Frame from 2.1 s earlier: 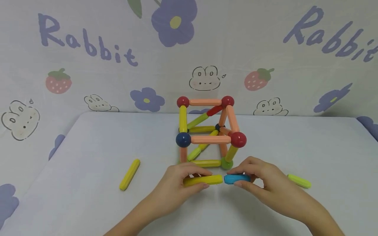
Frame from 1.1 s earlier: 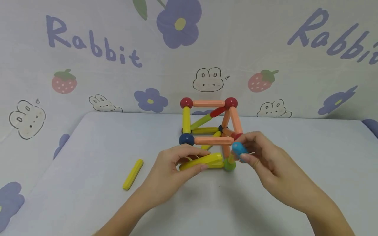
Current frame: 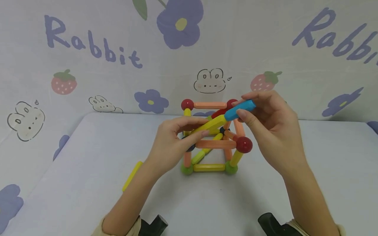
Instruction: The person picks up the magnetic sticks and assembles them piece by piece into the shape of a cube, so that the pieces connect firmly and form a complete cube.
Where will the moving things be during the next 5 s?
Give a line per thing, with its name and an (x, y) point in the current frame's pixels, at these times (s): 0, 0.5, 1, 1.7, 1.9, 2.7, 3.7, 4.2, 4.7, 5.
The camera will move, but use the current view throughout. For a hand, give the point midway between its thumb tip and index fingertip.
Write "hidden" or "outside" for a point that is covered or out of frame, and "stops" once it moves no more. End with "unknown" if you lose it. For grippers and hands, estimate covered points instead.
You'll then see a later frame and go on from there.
long yellow magnetic stick: (207, 128) (209, 127) (208, 126) (207, 124) (207, 124) (210, 119) (233, 122) (231, 122) (223, 130) (222, 132)
short blue magnetic stick: (240, 110) (236, 108) (234, 104) (230, 100) (230, 99) (238, 96) (231, 88) (215, 92) (200, 109) (198, 115)
left hand: (209, 127) (209, 127) (195, 119) (202, 136) (201, 134) (202, 131) (194, 122) (192, 119) (188, 112) (189, 112)
right hand: (239, 107) (236, 104) (237, 101) (227, 103) (226, 103) (232, 100) (229, 92) (216, 96) (204, 112) (202, 117)

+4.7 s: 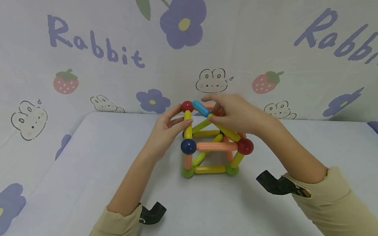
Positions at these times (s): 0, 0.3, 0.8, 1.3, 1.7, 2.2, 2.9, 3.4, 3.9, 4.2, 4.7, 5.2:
long yellow magnetic stick: hidden hidden hidden (135, 177) (135, 177) (136, 177) (159, 181) (191, 187) (202, 190) (203, 189) (207, 183) (212, 181)
short lime green magnetic stick: (308, 186) (308, 186) (308, 186) (308, 186) (308, 186) (307, 188) (282, 183) (251, 187) (235, 187) (236, 185) (238, 174) (237, 170)
left hand: (191, 112) (191, 112) (188, 112) (164, 127) (154, 154) (150, 166) (169, 173) (197, 178) (207, 182) (207, 180) (209, 174) (211, 175)
right hand: (206, 112) (204, 117) (211, 115) (252, 124) (286, 154) (294, 179) (269, 176) (240, 180) (224, 182) (229, 179) (237, 166) (234, 162)

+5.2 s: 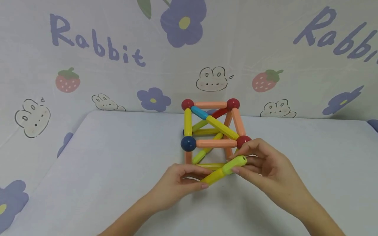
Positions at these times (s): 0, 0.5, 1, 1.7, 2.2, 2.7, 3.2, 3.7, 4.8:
long yellow magnetic stick: (211, 178) (218, 170) (228, 163) (226, 166) (221, 170) (220, 170) (221, 171) (235, 179) (218, 172)
short lime green magnetic stick: (234, 165) (230, 154) (224, 153) (215, 159) (207, 161) (204, 161) (205, 163) (207, 177) (201, 155)
left hand: (211, 172) (212, 168) (182, 134) (184, 134) (188, 136) stops
right hand: (234, 159) (228, 149) (221, 151) (213, 156) (204, 157) (203, 158) (204, 160) (204, 173) (208, 158)

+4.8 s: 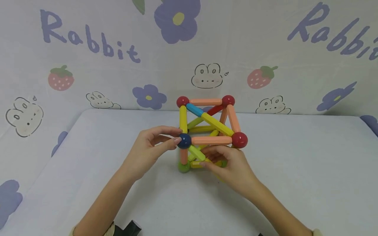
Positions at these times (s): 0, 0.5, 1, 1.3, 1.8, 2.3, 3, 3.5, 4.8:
long yellow magnetic stick: (213, 168) (213, 169) (213, 170) (213, 169) (215, 160) (211, 156) (211, 156) (213, 162) (204, 189)
short lime green magnetic stick: (197, 153) (197, 153) (197, 153) (196, 152) (196, 149) (192, 146) (192, 146) (194, 147) (224, 156)
left hand: (184, 136) (182, 141) (203, 168) (216, 164) (220, 156) (217, 153) (216, 152) (218, 157) (225, 164)
right hand: (204, 155) (207, 159) (234, 163) (229, 157) (228, 157) (226, 159) (225, 159) (226, 158) (231, 149)

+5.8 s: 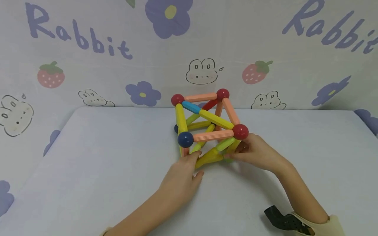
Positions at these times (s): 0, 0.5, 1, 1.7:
long yellow magnetic stick: (207, 157) (206, 158) (203, 155) (194, 154)
short lime green magnetic stick: (226, 144) (226, 144) (224, 144) (215, 146)
left hand: (204, 159) (196, 158) (195, 159) (186, 154)
right hand: (225, 146) (219, 143) (217, 140) (220, 152)

